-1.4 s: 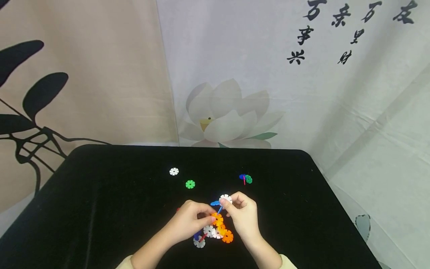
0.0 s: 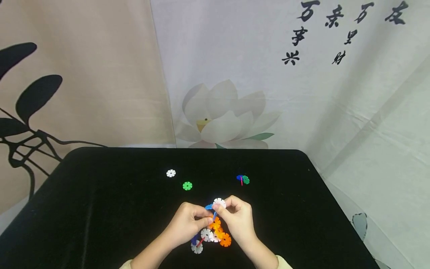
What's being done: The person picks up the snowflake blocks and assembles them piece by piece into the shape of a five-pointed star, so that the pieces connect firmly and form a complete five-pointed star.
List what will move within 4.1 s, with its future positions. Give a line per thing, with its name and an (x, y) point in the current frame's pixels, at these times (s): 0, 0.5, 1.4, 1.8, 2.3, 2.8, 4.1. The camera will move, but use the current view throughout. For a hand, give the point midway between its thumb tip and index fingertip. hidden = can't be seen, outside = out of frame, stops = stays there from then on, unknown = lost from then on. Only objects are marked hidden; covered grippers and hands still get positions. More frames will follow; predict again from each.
multicolored snowflake block chain: (210, 235) (209, 226) (205, 207) (199, 208) (193, 205) (201, 184) (203, 194)
light blue and white snowflake cluster: (215, 207) (211, 199) (226, 193) (223, 196) (220, 198) (226, 194) (230, 192)
left hand: (210, 219) (207, 212) (187, 185) (183, 179) (186, 182) (206, 206) (183, 182)
right hand: (212, 207) (211, 201) (222, 192) (219, 194) (217, 197) (224, 194) (228, 190)

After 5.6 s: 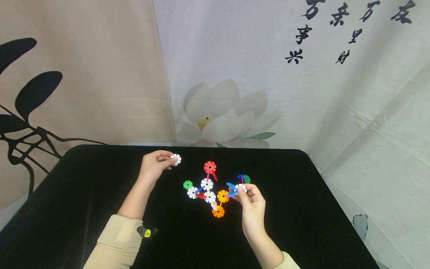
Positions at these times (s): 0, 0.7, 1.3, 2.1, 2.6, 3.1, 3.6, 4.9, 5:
multicolored snowflake block chain: (210, 197) (209, 199) (210, 203) (213, 206) (215, 207) (218, 209) (225, 207) (222, 191) (221, 190)
white snowflake block: (175, 159) (211, 181) (218, 186) (221, 188) (223, 188) (224, 189) (228, 189) (227, 175) (226, 174)
left hand: (172, 157) (205, 177) (212, 185) (217, 186) (219, 186) (221, 186) (224, 190) (226, 182) (226, 181)

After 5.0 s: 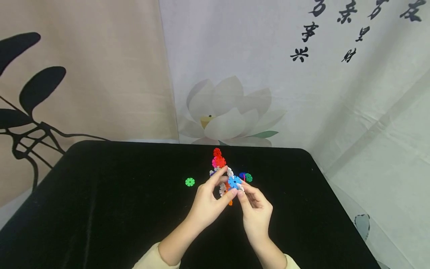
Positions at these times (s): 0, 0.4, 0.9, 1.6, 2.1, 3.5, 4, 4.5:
multicolored snowflake block chain: (224, 188) (225, 186) (216, 183) (218, 197) (220, 204) stops
light blue and white snowflake cluster: (236, 184) (229, 182) (208, 176) (208, 178) (209, 178) (209, 180) stops
white snowflake block: (230, 173) (228, 170) (218, 170) (220, 176) (223, 180) (223, 183) stops
blue, pink and green snowflake cluster: (246, 177) (246, 177) (246, 177) (247, 178) (244, 176) (257, 172) (249, 178) (243, 182)
left hand: (229, 179) (227, 178) (213, 171) (216, 179) (216, 180) (217, 182) (219, 183) (220, 185)
right hand: (235, 189) (235, 190) (261, 173) (244, 172) (241, 180) (254, 168) (247, 174) (241, 176)

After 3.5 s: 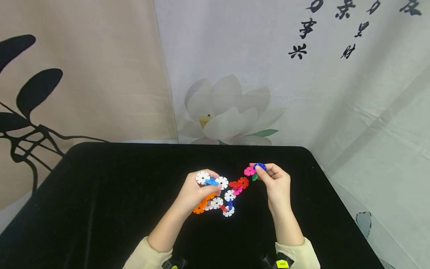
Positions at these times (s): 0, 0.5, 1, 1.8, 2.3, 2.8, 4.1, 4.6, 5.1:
multicolored snowflake block chain: (217, 203) (218, 203) (218, 203) (219, 200) (220, 199) (221, 196) (217, 197) (221, 192) (231, 194)
light blue and white snowflake cluster: (208, 180) (209, 181) (210, 182) (211, 185) (212, 185) (211, 186) (201, 176) (201, 173) (208, 178)
white snowflake block: (222, 183) (224, 184) (224, 185) (225, 186) (226, 186) (227, 187) (216, 176) (215, 171) (222, 177)
blue, pink and green snowflake cluster: (255, 171) (247, 178) (241, 182) (241, 182) (242, 183) (244, 183) (229, 168) (226, 160) (232, 167)
left hand: (216, 182) (217, 183) (219, 185) (220, 187) (221, 187) (221, 187) (210, 176) (210, 172) (212, 176)
right hand: (253, 167) (245, 173) (240, 176) (238, 178) (239, 179) (241, 178) (234, 169) (237, 171) (240, 170)

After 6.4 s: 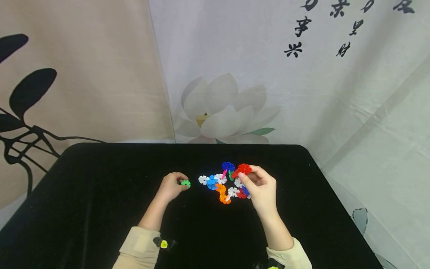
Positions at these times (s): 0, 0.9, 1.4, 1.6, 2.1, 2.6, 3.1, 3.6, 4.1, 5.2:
multicolored snowflake block chain: (232, 192) (231, 193) (228, 196) (227, 197) (227, 197) (226, 196) (225, 196) (225, 199) (225, 198) (223, 202)
light blue and white snowflake cluster: (208, 182) (210, 188) hidden hidden hidden hidden hidden hidden hidden (202, 198)
white snowflake block: (220, 179) (220, 181) hidden hidden hidden hidden hidden hidden hidden (211, 191)
blue, pink and green snowflake cluster: (228, 170) (226, 171) (223, 172) (222, 171) (222, 171) (223, 170) (221, 172) (222, 172) (219, 169) (220, 175)
light green snowflake block: (185, 183) (211, 177) (219, 181) (219, 180) (219, 182) (218, 181) (220, 182) (221, 181) (219, 178) (219, 186)
left hand: (184, 183) (206, 175) (216, 180) (216, 179) (217, 182) (217, 181) (219, 183) (221, 182) (218, 180) (212, 174)
right hand: (237, 171) (236, 172) (232, 174) (231, 175) (231, 176) (232, 177) (234, 176) (234, 175) (231, 172) (224, 179)

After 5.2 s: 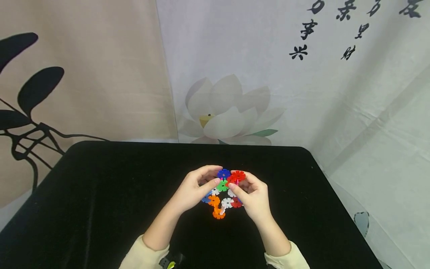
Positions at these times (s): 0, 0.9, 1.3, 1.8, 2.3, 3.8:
blue, pink and green snowflake cluster: (224, 175) (210, 174) (213, 177) stops

